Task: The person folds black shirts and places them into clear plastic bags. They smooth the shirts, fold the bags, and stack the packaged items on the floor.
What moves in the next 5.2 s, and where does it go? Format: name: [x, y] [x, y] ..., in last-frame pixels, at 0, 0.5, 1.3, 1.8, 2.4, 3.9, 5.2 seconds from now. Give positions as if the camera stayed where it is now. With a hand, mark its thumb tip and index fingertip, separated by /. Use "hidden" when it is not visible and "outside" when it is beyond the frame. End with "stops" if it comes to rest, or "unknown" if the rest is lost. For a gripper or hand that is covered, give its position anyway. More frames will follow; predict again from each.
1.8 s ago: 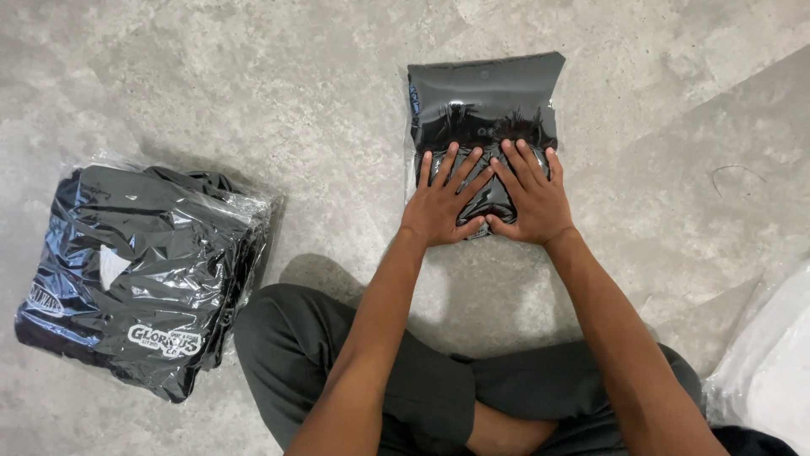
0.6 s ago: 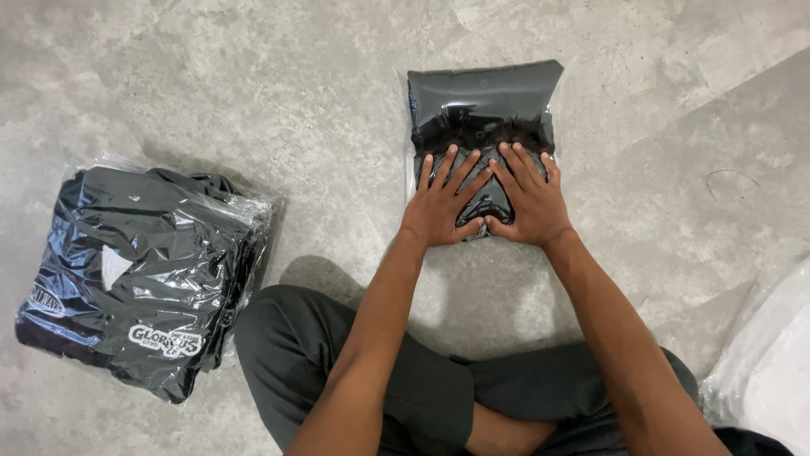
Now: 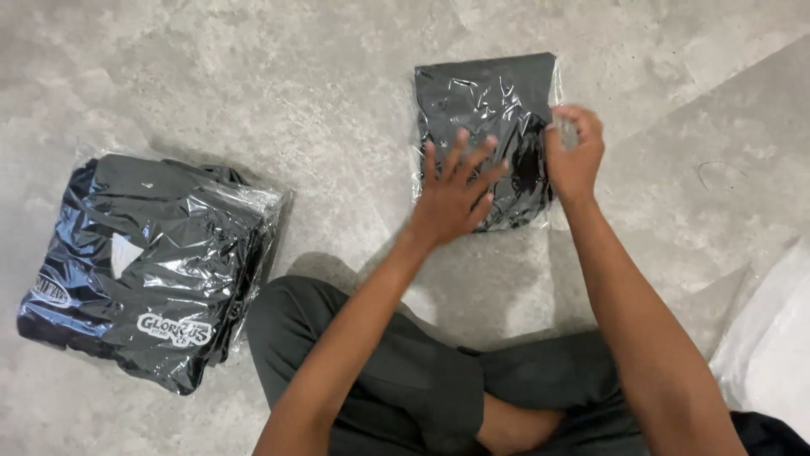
black shirt packed in clear plastic: [486, 142] [480, 140] [508, 198] [512, 198] [510, 200] [146, 303] [156, 397]
left hand: [493, 193]/[512, 161] [513, 222]/[526, 215] [431, 149]/[430, 126] [509, 203]/[519, 170] unknown
right hand: [551, 125]/[554, 113] [516, 125]/[535, 109] [587, 245]/[563, 229] [511, 209]/[533, 170] [510, 209]/[530, 171] [231, 307]/[225, 278] [212, 354]/[233, 364]

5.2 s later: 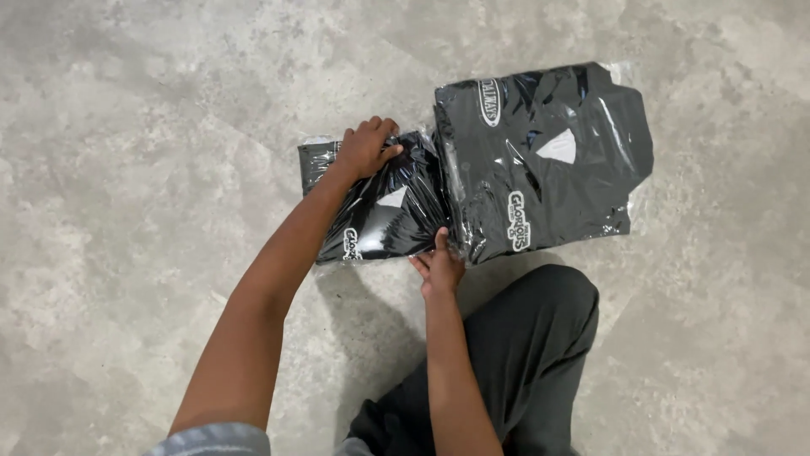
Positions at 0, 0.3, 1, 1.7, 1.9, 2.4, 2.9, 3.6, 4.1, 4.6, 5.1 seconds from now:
black shirt packed in clear plastic: [377, 200] [411, 187] [463, 178] [477, 179] stops
folded black collared shirt: outside outside outside outside outside outside outside outside outside [681, 373] [669, 372]
left hand: [403, 146]/[394, 132] [440, 134]/[431, 121] [488, 117]/[481, 104] [727, 336]/[736, 343] outside outside outside outside outside [683, 360]/[737, 334] [669, 360]/[714, 334]
right hand: [443, 228]/[432, 245] [480, 222]/[463, 237] [532, 212]/[510, 220] [728, 346]/[756, 342] outside outside outside outside outside [743, 433]/[781, 432] [726, 440]/[753, 441]

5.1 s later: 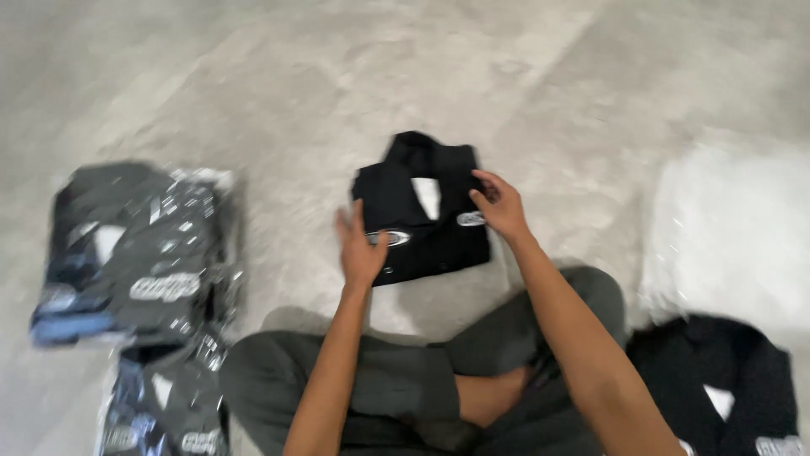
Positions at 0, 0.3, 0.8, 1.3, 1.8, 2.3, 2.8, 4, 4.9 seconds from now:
folded black collared shirt: [421, 212] [421, 215] [422, 215] [422, 215] [422, 215] [422, 215] [422, 215] [422, 215] [450, 189]
clear plastic bag: hidden hidden outside outside outside [627, 208] [431, 193] [341, 213] [312, 196]
left hand: [384, 236]/[360, 199] [470, 229]/[473, 207] [660, 266]/[660, 259] [651, 285]/[671, 263] [706, 277]/[669, 231] [531, 173]/[532, 166] [343, 171]/[346, 164] [398, 258]/[383, 251] [371, 234]/[366, 235]
right hand: [472, 191]/[475, 169] [598, 204]/[599, 193] [667, 260]/[676, 262] [669, 260]/[674, 258] [688, 225]/[693, 220] [682, 207]/[696, 203] [517, 224]/[516, 215] [440, 228]/[437, 224] [459, 194]/[472, 173]

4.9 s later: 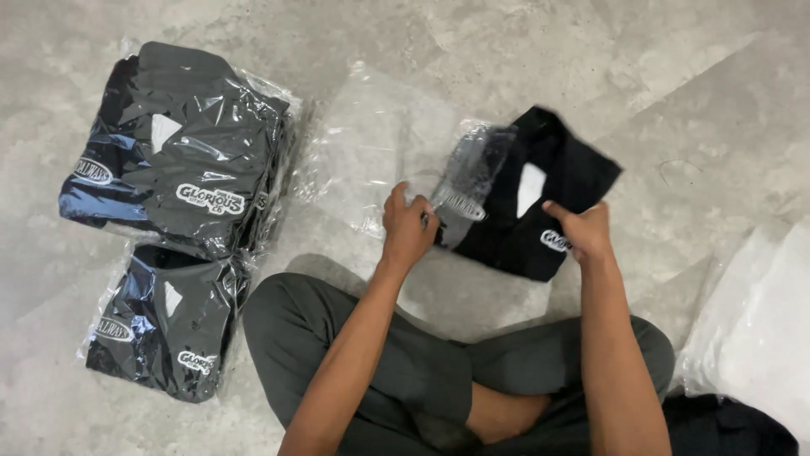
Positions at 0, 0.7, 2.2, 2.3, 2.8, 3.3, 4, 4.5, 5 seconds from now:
folded black collared shirt: [525, 194] [567, 201] [585, 203] [587, 204] [581, 211] [573, 217] [587, 231] [538, 228] [528, 232]
clear plastic bag: [392, 158] [395, 161] [403, 161] [403, 161] [403, 161] [403, 161] [421, 153] [420, 165] [418, 159]
left hand: [431, 216]/[426, 215] [418, 214]/[414, 210] [592, 200]/[574, 184] [619, 185]/[574, 184] [594, 201]/[584, 186] [422, 162]/[421, 144] [449, 225]/[447, 220] [490, 234]/[459, 224] [494, 238]/[463, 219]
right hand: [539, 204]/[557, 186] [634, 218]/[663, 202] [589, 212]/[622, 186] [574, 212]/[621, 184] [558, 220]/[618, 190] [561, 233]/[610, 190] [577, 238]/[621, 213] [515, 239]/[563, 210] [495, 240]/[545, 215]

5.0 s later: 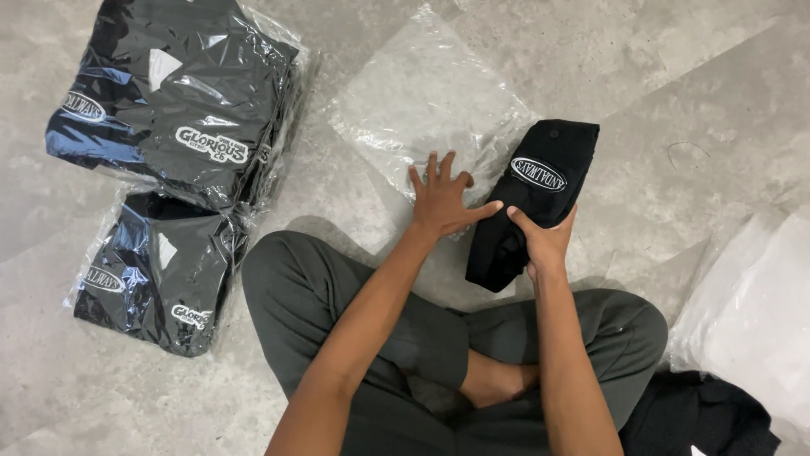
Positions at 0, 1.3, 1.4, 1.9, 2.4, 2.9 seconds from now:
folded black collared shirt: [534, 203] [514, 196] [518, 191] [498, 182] [497, 187] [455, 128]
clear plastic bag: [430, 117] [438, 90] [445, 84] [449, 81] [457, 108] [429, 89]
left hand: [501, 206]/[469, 187] [481, 157]/[485, 152] [481, 159]/[488, 154] [448, 165]/[407, 149] [460, 212]/[452, 200] [459, 217]/[451, 200]
right hand: [502, 207]/[553, 186] [521, 220]/[511, 162] [516, 214]/[516, 153] [502, 205]/[506, 151] [496, 209]/[512, 159] [461, 148]/[476, 86]

